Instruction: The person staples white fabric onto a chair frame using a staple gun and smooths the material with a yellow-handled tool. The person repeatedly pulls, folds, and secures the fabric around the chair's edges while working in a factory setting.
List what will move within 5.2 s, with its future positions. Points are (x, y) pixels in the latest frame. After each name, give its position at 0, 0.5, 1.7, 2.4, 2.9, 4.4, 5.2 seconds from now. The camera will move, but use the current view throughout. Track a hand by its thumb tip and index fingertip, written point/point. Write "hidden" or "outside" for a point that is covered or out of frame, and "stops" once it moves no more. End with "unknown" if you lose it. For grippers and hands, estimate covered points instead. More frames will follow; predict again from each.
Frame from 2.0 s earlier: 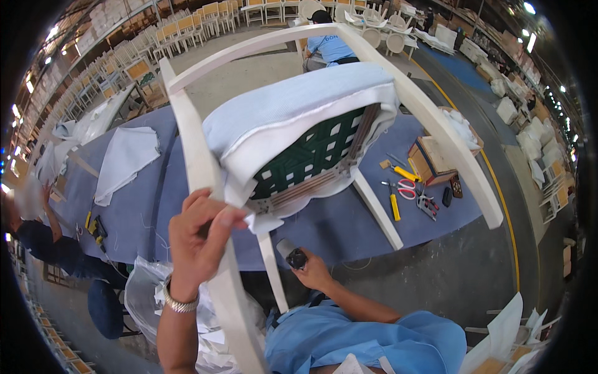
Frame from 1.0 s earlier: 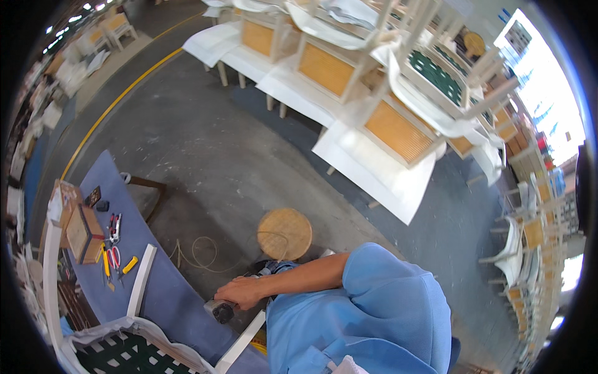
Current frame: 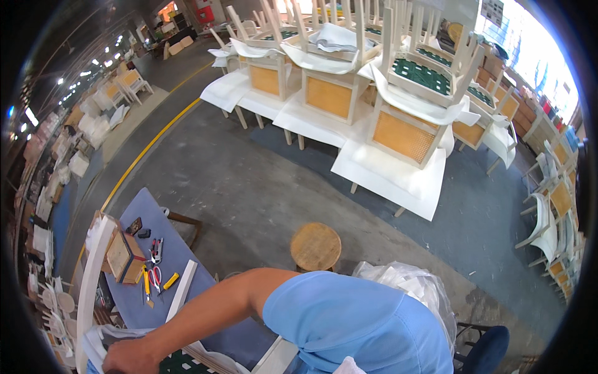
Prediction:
silver pneumatic staple gun: (182, 324) (120, 318) (150, 371) outside outside outside (172, 370)
right hand: outside (131, 341)/(117, 333) outside outside outside outside outside

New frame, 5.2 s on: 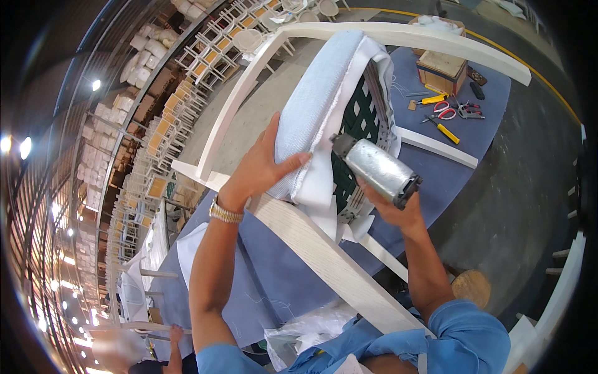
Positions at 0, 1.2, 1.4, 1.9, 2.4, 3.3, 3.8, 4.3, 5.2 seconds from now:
silver pneumatic staple gun: (376, 171) (345, 188) (351, 190) (342, 192) (337, 199) (341, 212) (332, 213) (332, 210) (356, 221)
left hand: (305, 154)/(275, 116) (293, 180)/(282, 119) (274, 152)/(257, 117) (292, 176)/(272, 124) (294, 183)/(271, 122) (300, 144)/(275, 117) (304, 149)/(276, 118) (301, 149)/(276, 118) (263, 164)/(248, 146)
right hand: (360, 189)/(365, 164) (341, 218)/(339, 179) (347, 208)/(345, 185) (338, 208)/(337, 183) (340, 217)/(333, 183) (339, 230)/(333, 191) (335, 230)/(328, 192) (335, 226)/(327, 191) (343, 237)/(339, 207)

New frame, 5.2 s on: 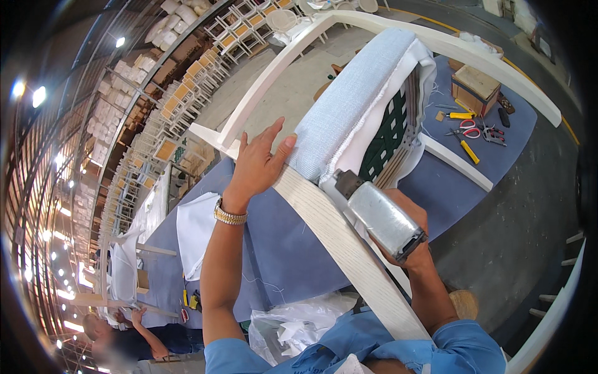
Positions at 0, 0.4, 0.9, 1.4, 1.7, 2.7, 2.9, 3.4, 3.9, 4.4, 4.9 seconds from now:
white wooden armchair with pale blue upholstered seat: (372, 117) (372, 115) (373, 119) (371, 124) (359, 125) (372, 120) (371, 117) (370, 131) (376, 139) (378, 145) (373, 145)
silver pneumatic staple gun: (381, 217) (359, 209) (360, 205) (362, 201) (399, 199) (359, 206) (360, 206) (359, 201) (443, 243) (461, 259) (431, 228)
left hand: (294, 142)/(279, 120) (321, 163)/(292, 123) (316, 163)/(296, 120) (322, 169)/(298, 124) (242, 105)/(270, 89) (328, 144)/(310, 108) (330, 145)/(311, 106) (326, 138)/(311, 104) (319, 149)/(275, 139) (281, 146)/(270, 138) (272, 158)/(243, 151)
right hand: (366, 231)/(367, 200) (354, 224)/(354, 188) (355, 222)/(355, 185) (354, 223)/(352, 190) (377, 215)/(381, 197) (353, 227)/(352, 192) (355, 226)/(351, 191) (356, 222)/(354, 192) (433, 256)/(437, 249) (454, 272)/(460, 258) (434, 240)/(435, 218)

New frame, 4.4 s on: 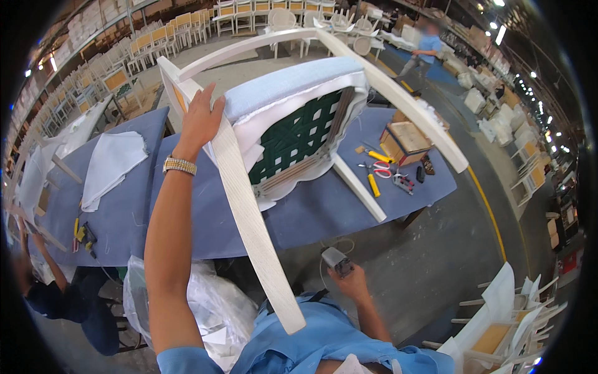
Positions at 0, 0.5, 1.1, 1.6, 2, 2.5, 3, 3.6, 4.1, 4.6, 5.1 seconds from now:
white wooden armchair with pale blue upholstered seat: (292, 126) (288, 124) (289, 120) (285, 118) (303, 106) (302, 99) (313, 92) (293, 117) (292, 117) (303, 106) (312, 97)
silver pneumatic staple gun: (337, 262) (316, 229) (321, 209) stops
left hand: (221, 98)/(215, 91) (209, 104)/(191, 90) (194, 114)/(174, 112) (195, 115)/(179, 114) (208, 110)/(183, 100) (278, 120)/(235, 89) (276, 119)/(232, 86) (225, 30)/(207, 39) (251, 81)/(220, 84) (257, 89)/(232, 97) (289, 105)/(252, 79)
right hand: (329, 272)/(338, 263) (316, 241)/(322, 224) (249, 40)/(240, 13) (226, 90)/(211, 81) (305, 65)/(299, 69) (272, 54)/(253, 60) (310, 57)/(292, 63) (303, 62)/(295, 69) (304, 60)/(295, 69) (304, 59)/(297, 67) (299, 58)/(295, 69)

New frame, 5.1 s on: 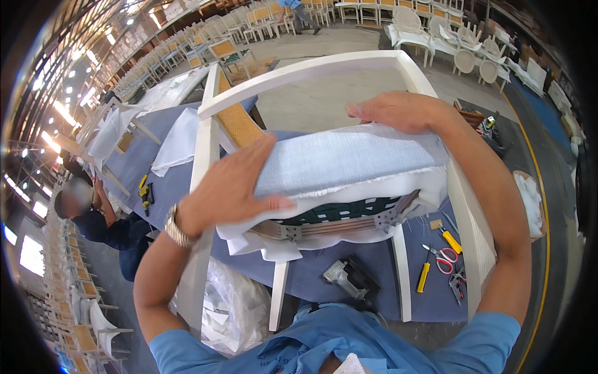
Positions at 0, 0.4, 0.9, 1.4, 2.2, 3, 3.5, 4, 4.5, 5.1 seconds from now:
white wooden armchair with pale blue upholstered seat: (332, 196) (343, 193) (349, 197) (328, 201) (304, 203) (287, 206) stops
yellow-handled screwdriver: (425, 272) (425, 272) (425, 272) (424, 266) (276, 245) (184, 222) (195, 222) (230, 216) (221, 217) (219, 207)
left hand: (288, 204)/(266, 139) (325, 202)/(315, 134) (317, 189)/(311, 122) (243, 146)/(237, 105) (217, 172)/(209, 145) (221, 180)/(215, 148) (223, 181)/(217, 147) (223, 180)/(220, 147) (223, 184)/(218, 148) (220, 183)/(208, 147)
right hand: (350, 109)/(358, 114) (374, 48)/(348, 85) (570, 163)/(546, 138) (412, 273)/(423, 275) (322, 262)/(321, 222) (244, 221)/(240, 189) (266, 233)/(254, 197) (286, 212)/(295, 197) (281, 217)/(283, 196) (269, 216)/(280, 191)

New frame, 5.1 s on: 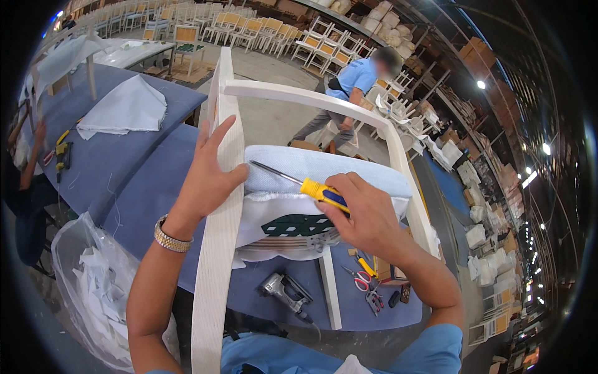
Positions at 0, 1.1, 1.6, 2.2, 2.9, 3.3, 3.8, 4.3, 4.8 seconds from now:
white wooden armchair with pale blue upholstered seat: (304, 208) (296, 212) (310, 209) (310, 204) (305, 211) (310, 208) (314, 210) (334, 205) (349, 206)
yellow-handled screwdriver: (307, 186) (328, 179) (407, 175) (389, 189) (385, 195) (381, 196) (464, 166) (481, 261) (448, 201)
left hand: (242, 166)/(235, 124) (250, 136)/(259, 133) (189, 199)/(176, 133) (274, 99)/(258, 61) (255, 139)/(229, 107) (249, 184)/(234, 127) (264, 182)/(265, 136) (384, 200)/(375, 165) (393, 191)/(384, 163)
right hand: (320, 208)/(331, 189) (341, 197)/(334, 186) (409, 186)/(404, 183) (394, 201)/(394, 196) (391, 208)/(392, 199) (389, 207)/(389, 195) (463, 183)/(464, 170) (481, 269)/(484, 258) (451, 216)/(454, 203)

